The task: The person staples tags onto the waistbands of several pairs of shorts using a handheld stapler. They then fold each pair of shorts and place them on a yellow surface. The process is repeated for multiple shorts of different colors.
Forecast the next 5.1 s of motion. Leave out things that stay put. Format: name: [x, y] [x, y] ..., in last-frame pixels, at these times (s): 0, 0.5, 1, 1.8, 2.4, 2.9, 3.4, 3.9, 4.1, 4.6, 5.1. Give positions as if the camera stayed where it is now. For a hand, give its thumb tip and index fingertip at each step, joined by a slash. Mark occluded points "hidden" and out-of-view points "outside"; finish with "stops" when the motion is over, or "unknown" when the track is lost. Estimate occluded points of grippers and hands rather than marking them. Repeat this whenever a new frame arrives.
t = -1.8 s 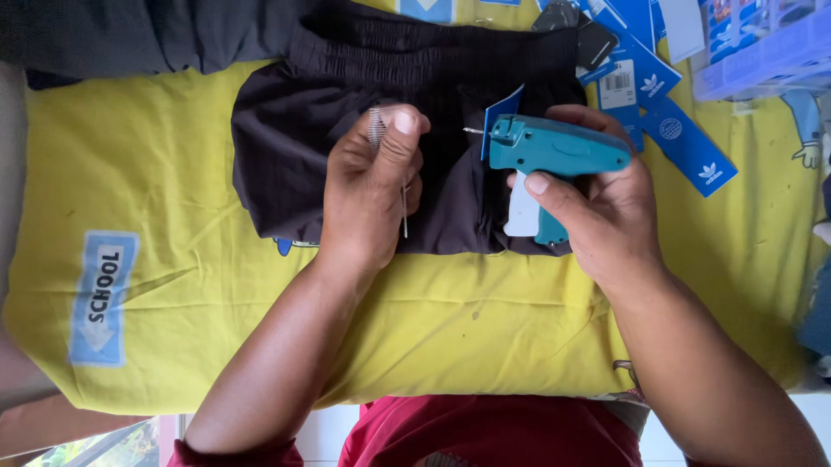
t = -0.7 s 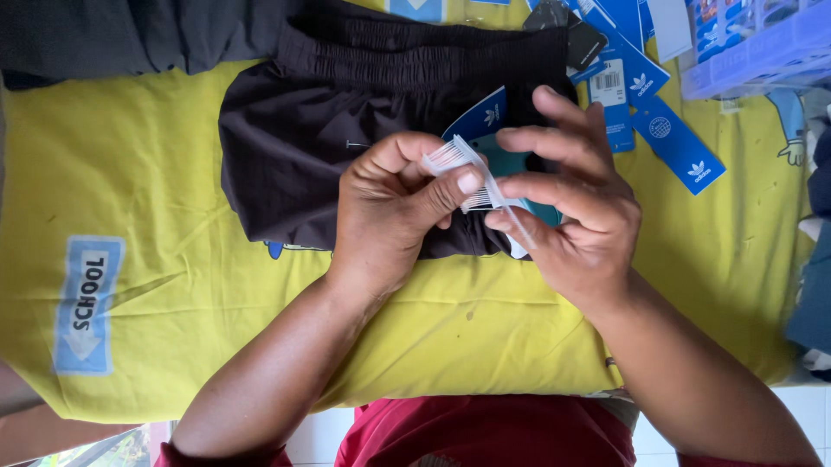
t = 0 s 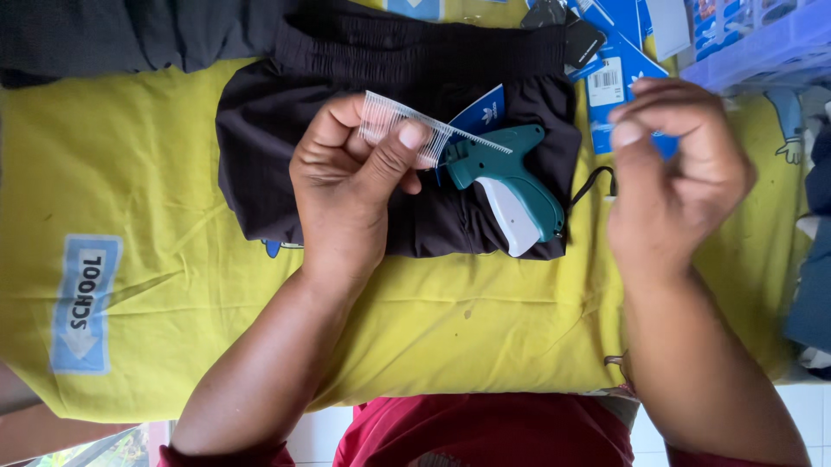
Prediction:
teal tagging gun: [504, 169] [504, 169] [504, 169] [522, 162] [526, 162] [521, 161] [521, 166] [519, 170] [518, 170] [501, 179] [501, 185]
white plastic fastener strip: [409, 127] [385, 116] [400, 118] [407, 115] [398, 109] [408, 121] [393, 117] [403, 120] [397, 119] [380, 129] [404, 128]
blue Adidas hang tag: [475, 117] [475, 117] [473, 120] [479, 106] [470, 89] [486, 82] [476, 93] [480, 91] [474, 89] [463, 98] [465, 101]
left hand: [416, 131]/[398, 127] [397, 114]/[384, 120] [415, 112]/[402, 127] [413, 116]/[415, 122] [403, 118]/[425, 126] [411, 131]/[449, 126] [387, 125]/[412, 98] [400, 126]/[429, 110] [413, 129]/[434, 136] [407, 134]/[391, 139] [426, 134]/[413, 141]
right hand: [627, 117]/[628, 124] [653, 96]/[700, 48] [505, 204]/[540, 146] [516, 198]/[539, 126] [515, 201]/[542, 150] [507, 201]/[525, 163] [500, 200]/[504, 197] [498, 203]/[500, 191] [499, 199]/[496, 180] [486, 201]/[493, 179] [486, 206]/[499, 180]

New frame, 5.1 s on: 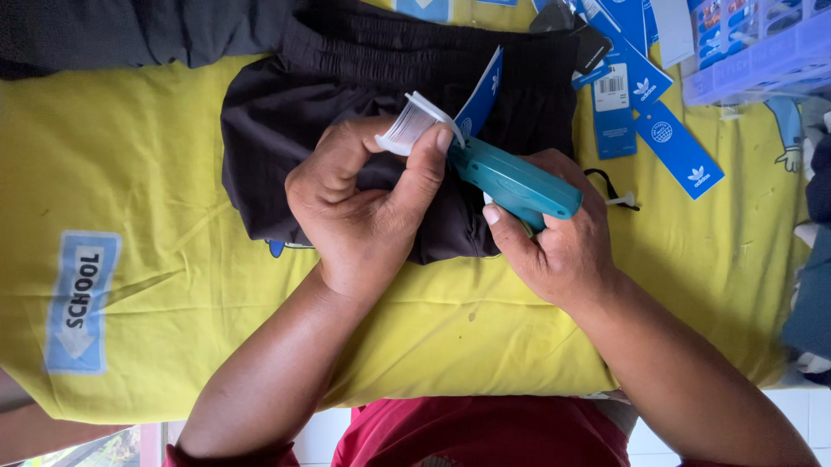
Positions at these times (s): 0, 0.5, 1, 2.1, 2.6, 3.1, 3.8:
left hand: [437, 131]/[424, 139] [451, 129]/[430, 153] [448, 126]/[421, 90] [444, 120]/[428, 144] [449, 121]/[434, 144] [443, 126]/[429, 141] [453, 139]/[439, 141]

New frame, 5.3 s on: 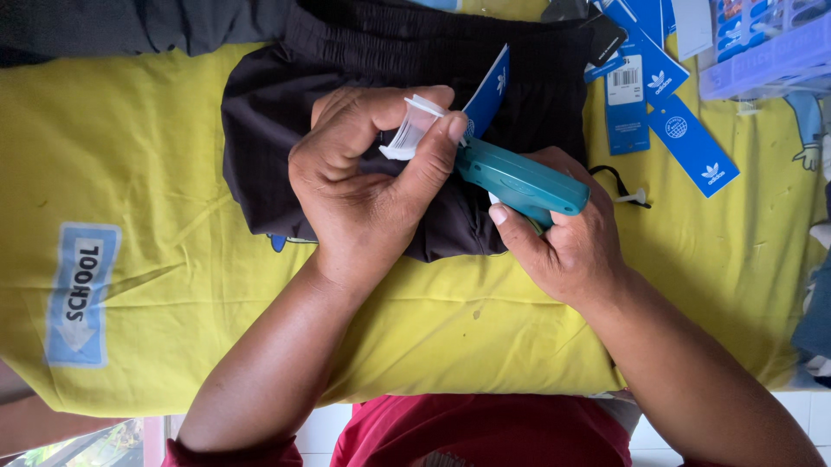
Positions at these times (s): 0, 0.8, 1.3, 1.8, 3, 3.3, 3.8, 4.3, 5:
white plastic fastener strip: [414, 128] [406, 110] [414, 67] [388, 66] [447, 102] [447, 103] [441, 102] [447, 114] [447, 116]
left hand: [458, 118]/[445, 115] [451, 112]/[426, 119] [421, 137]/[420, 42] [389, 81]/[382, 72] [473, 106]/[433, 128] [474, 108]/[435, 129] [480, 115]/[424, 92] [469, 120]/[446, 104] [478, 121]/[440, 69]

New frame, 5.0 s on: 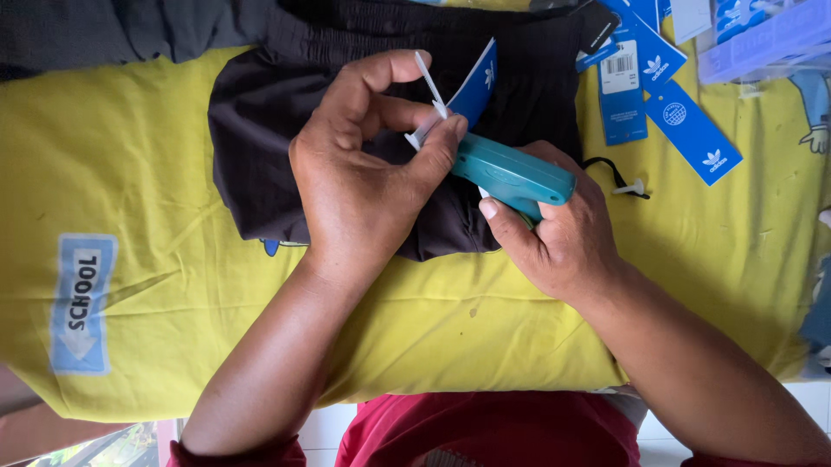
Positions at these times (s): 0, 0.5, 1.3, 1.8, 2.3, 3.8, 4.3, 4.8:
teal tagging gun: [512, 174] [516, 176] [556, 161] [568, 179] [579, 181] [744, 85] [699, 85] [728, 145]
white plastic fastener strip: [431, 114] [429, 112] [541, 93] [562, 130] [566, 141] outside hidden hidden
blue Adidas hang tag: [474, 88] [474, 87] [501, 82] [512, 95] [524, 98] [500, 98] [495, 103] [474, 109]
dark purple-brown shorts: [393, 140] [393, 140] [393, 140] [393, 140] [390, 115] [406, 120] stops
left hand: [464, 118]/[421, 67] [459, 125]/[409, 54] [425, 115]/[407, 81] [483, 151]/[495, 126] [502, 178]/[508, 137] [457, 128]/[458, 113] [317, 57]/[297, 18] [268, 30]/[256, 19]
right hand: [489, 203]/[501, 174] [490, 203]/[496, 167] [506, 188]/[520, 201] [512, 207]/[511, 196] [518, 200]/[516, 219] [683, 129]/[652, 82] [670, 127]/[723, 62] [499, 105]/[524, 112]

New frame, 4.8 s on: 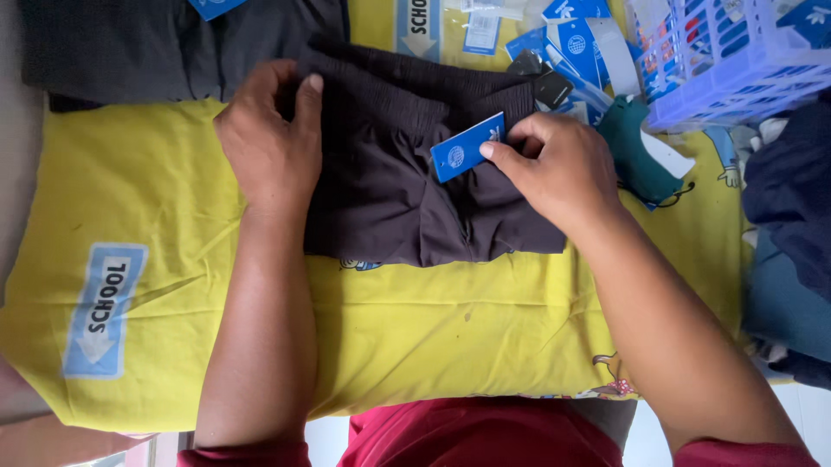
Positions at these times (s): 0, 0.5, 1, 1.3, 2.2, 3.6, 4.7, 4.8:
blue Adidas hang tag: [467, 147] [474, 145] [487, 159] [487, 159] [524, 181] [254, 41] stops
dark purple-brown shorts: [415, 156] [414, 156] [420, 156] [428, 151] [419, 164] [418, 146] [382, 108] [359, 102]
left hand: [311, 81]/[302, 74] [298, 63]/[299, 67] [321, 73]/[313, 75] [328, 69]/[318, 74] [486, 220]/[469, 143] [357, 123]/[309, 115] [291, 97]/[266, 28] [255, 87]/[225, 14]
right hand: [486, 145]/[506, 151] [534, 111]/[528, 113] [548, 93]/[546, 85] [583, 36]/[579, 35] [537, 163]/[516, 144] [518, 130]/[547, 136] [468, 92]/[478, 43] [440, 86]/[446, 39]

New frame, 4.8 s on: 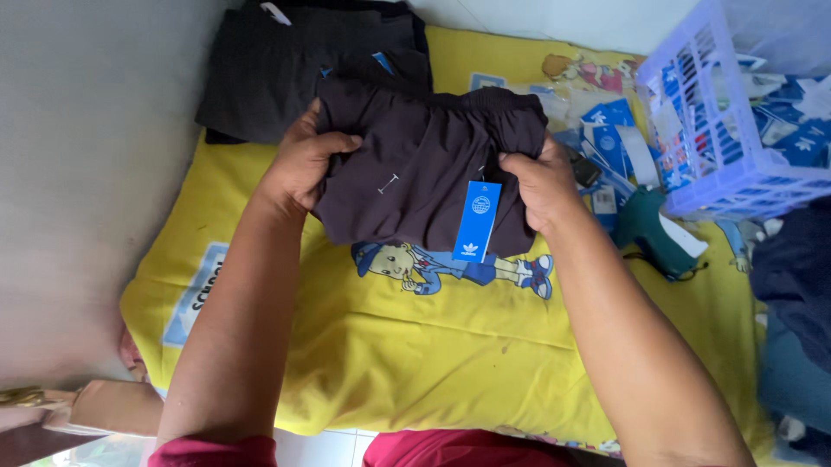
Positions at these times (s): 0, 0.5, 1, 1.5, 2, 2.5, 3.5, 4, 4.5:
dark purple-brown shorts: [426, 166] [360, 111] [329, 100] stops
navy blue shorts: [797, 279] [797, 279] [797, 279] [797, 279] [797, 279] [797, 279] [797, 279] outside outside
left hand: [369, 143]/[358, 94] [276, 72]/[252, 28] [284, 45]/outside [317, 79]/[287, 28] [326, 68]/[288, 4] [377, 110]/[349, 56] [732, 272]/[735, 272] [807, 335]/outside outside
right hand: [498, 160]/[506, 128] [420, 86]/[428, 54] [363, 55]/outside [354, 58]/[367, 26] [339, 107]/[354, 61] [467, 179]/[478, 140] [752, 284]/[796, 253] outside outside

